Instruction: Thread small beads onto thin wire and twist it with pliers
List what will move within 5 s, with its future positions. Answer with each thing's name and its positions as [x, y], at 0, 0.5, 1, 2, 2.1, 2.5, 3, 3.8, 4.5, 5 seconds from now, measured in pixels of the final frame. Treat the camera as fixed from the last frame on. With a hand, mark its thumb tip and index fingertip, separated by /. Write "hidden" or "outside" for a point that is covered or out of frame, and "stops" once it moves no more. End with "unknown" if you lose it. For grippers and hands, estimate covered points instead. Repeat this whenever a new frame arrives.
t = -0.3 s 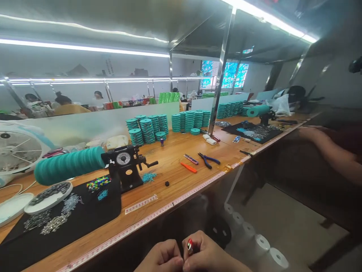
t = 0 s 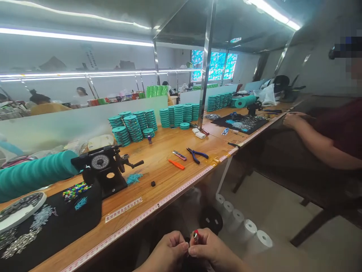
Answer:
red lighter: [196, 237] [203, 230] [199, 232] [197, 235] [197, 235] [196, 235] [219, 230] [165, 180] stops
thin beaded wire: hidden [191, 225] [192, 230] [192, 231] [192, 231] [191, 230] [170, 231] [116, 233] [105, 259] [86, 262]
left hand: [191, 240]/[181, 247] [193, 218]/[189, 231] [193, 224]/[190, 238] [193, 225]/[189, 237] [193, 225]/[189, 237] [192, 225]/[188, 239] [178, 211]/[177, 218] [115, 235]/[118, 248] outside outside
right hand: [189, 249]/[194, 251] [202, 214]/[197, 235] [195, 218]/[196, 237] [194, 220]/[194, 238] [194, 220]/[194, 239] [193, 221]/[194, 240] [222, 216]/[213, 229] [129, 217]/[128, 210] [104, 249]/[115, 253] [87, 256]/[93, 259]

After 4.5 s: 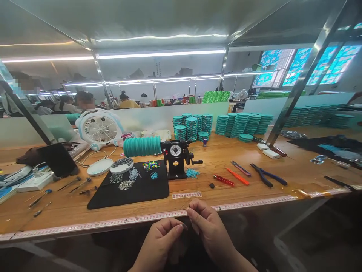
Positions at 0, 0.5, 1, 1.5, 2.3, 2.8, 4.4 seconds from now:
thin beaded wire: [186, 217] [176, 211] [176, 216] [172, 221] [163, 237] [160, 236] [106, 208]
left hand: [182, 224]/[185, 233] [173, 222]/[176, 228] [172, 228]/[176, 237] [168, 230]/[172, 230] [165, 245]/[161, 252] [157, 231]/[156, 239] [106, 203]/[103, 216]
right hand: [187, 209]/[191, 217] [178, 207]/[177, 212] [174, 219]/[176, 230] [171, 223]/[176, 230] [163, 240]/[162, 250] [163, 236]/[165, 247] [135, 172]/[138, 172]

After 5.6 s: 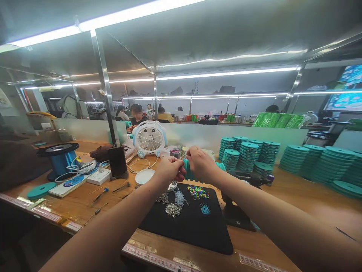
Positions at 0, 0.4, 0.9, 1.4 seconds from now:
thin beaded wire: [184, 161] [184, 161] [185, 164] [185, 172]
left hand: [184, 161]/[184, 165] [186, 164]/[184, 169] [187, 170]/[186, 174] [190, 178]/[188, 183]

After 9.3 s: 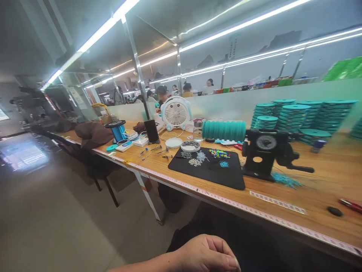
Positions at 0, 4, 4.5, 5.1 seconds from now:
small dark needle tool: hidden hidden [177, 142] [235, 217]
left hand: [237, 266]/[233, 267] [175, 140]/[174, 139] [181, 145]/[181, 147] [242, 220]/[237, 228]

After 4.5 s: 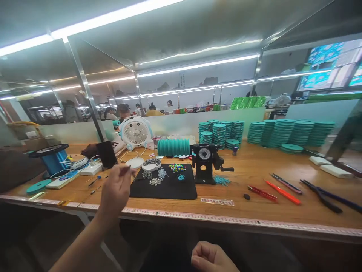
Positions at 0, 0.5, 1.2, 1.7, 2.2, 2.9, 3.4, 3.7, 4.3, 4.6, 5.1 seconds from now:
small dark needle tool: [131, 169] [189, 238] [183, 233] [179, 232] [181, 236] [176, 233] [178, 235] [177, 242] [183, 242] [180, 237] [170, 228]
left hand: [135, 172]/[136, 173] [194, 239]/[192, 250] [188, 238]/[183, 243] [187, 237]/[186, 252] [189, 238]/[188, 251] [183, 234]/[180, 248] [185, 237]/[182, 250] [189, 242]/[190, 252] [194, 244]/[188, 258] [186, 240]/[182, 253] [179, 230]/[177, 245]
right hand: [191, 257]/[197, 265] [202, 236]/[197, 237] [195, 252]/[188, 254] [189, 228]/[193, 242] [190, 232]/[194, 245] [195, 250]/[202, 260] [193, 243]/[201, 257] [188, 245]/[186, 246] [186, 237]/[189, 253] [188, 240]/[192, 254] [194, 257]/[196, 262]

